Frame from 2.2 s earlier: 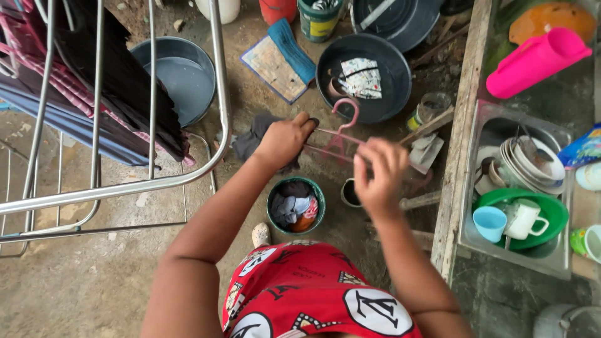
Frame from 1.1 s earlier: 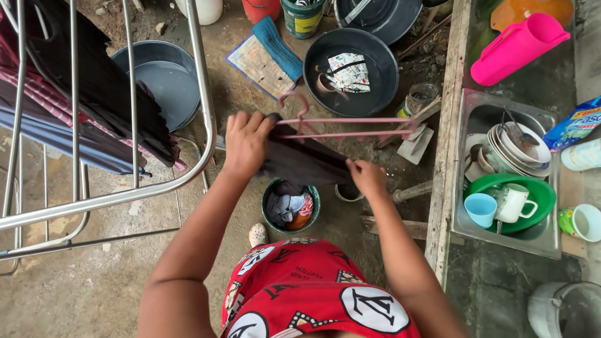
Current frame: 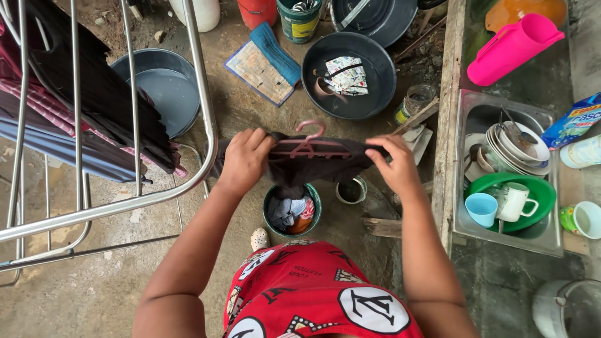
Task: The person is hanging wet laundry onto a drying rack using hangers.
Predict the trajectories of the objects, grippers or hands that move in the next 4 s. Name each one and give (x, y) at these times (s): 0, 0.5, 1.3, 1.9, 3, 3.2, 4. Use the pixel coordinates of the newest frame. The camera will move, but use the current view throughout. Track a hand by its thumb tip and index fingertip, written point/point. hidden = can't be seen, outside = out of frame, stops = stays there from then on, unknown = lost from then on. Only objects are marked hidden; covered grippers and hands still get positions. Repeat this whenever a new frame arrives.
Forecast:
dark gray shirt: (310, 167) (316, 176) (312, 169) (330, 175) (336, 166) (333, 153) (304, 125)
pink plastic hanger: (310, 150) (319, 150) (347, 156) (338, 149) (348, 139) (366, 124) (367, 117)
left hand: (267, 151)/(273, 142) (258, 130)/(256, 126) (246, 108)/(238, 114) (276, 129)/(271, 124) (327, 169)/(325, 165) (326, 182)/(330, 180) (272, 154)/(268, 147)
right hand: (366, 151)/(370, 141) (374, 149)/(383, 145) (407, 170)/(414, 166) (431, 146)/(426, 154) (382, 144)/(386, 146) (397, 136)/(400, 139) (407, 143)/(415, 136)

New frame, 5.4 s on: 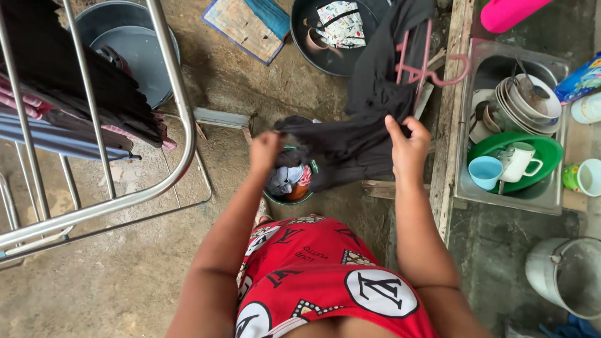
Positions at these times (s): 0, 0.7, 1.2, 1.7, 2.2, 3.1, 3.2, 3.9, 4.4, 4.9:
dark gray shirt: (366, 127) (366, 135) (305, 137) (270, 134) (197, 139) (47, 205) (26, 212) outside outside outside
pink plastic hanger: (418, 70) (455, 108) (346, 104) (266, 108) (189, 115) (21, 183) (0, 191) outside outside outside
left hand: (274, 133)/(280, 142) (217, 141)/(201, 129) (219, 156)/(194, 151) (249, 180)/(237, 170) (212, 188)/(201, 188) (101, 238)/(98, 231) (101, 250)/(89, 234) (72, 211)/(62, 203) outside outside
right hand: (389, 117)/(393, 126) (451, 144)/(454, 134) (374, 137)/(370, 128) (293, 140)/(285, 128) (208, 151)/(209, 143) (113, 186)/(110, 181) (96, 206)/(94, 197) (34, 159)/(25, 154) (36, 167)/(25, 155) (52, 165)/(47, 161)

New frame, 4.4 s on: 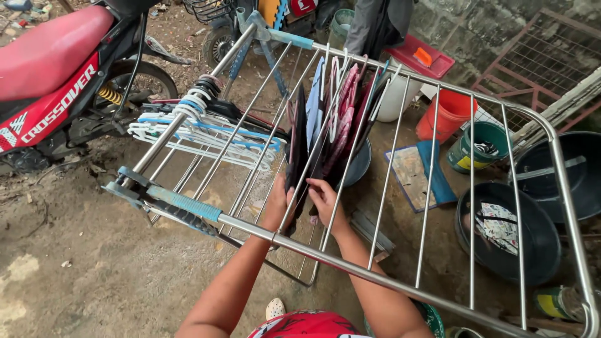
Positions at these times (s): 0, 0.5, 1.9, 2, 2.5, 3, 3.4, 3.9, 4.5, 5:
dark gray shirt: (297, 160) (296, 180) (267, 184) (267, 184) (272, 166) (273, 179) (272, 180) (265, 183) (277, 191) (277, 183)
pink plastic hanger: (292, 141) (289, 138) (244, 128) stops
left hand: (293, 189)/(290, 176) (295, 179)/(290, 178) (206, 229)/(187, 225) (212, 231)/(193, 224) (222, 229)/(206, 213) (219, 233)/(217, 225) (217, 234)/(215, 227) (140, 283)/(155, 261) (193, 164)/(189, 107) (200, 137)/(200, 108)
right hand: (310, 192)/(307, 182) (315, 195)/(311, 191) (235, 242)/(232, 239) (222, 238)/(225, 223) (213, 227)/(214, 219) (208, 225)/(207, 223) (203, 228)/(204, 225) (232, 227)/(226, 216) (234, 196)/(235, 187) (236, 203)/(238, 195)

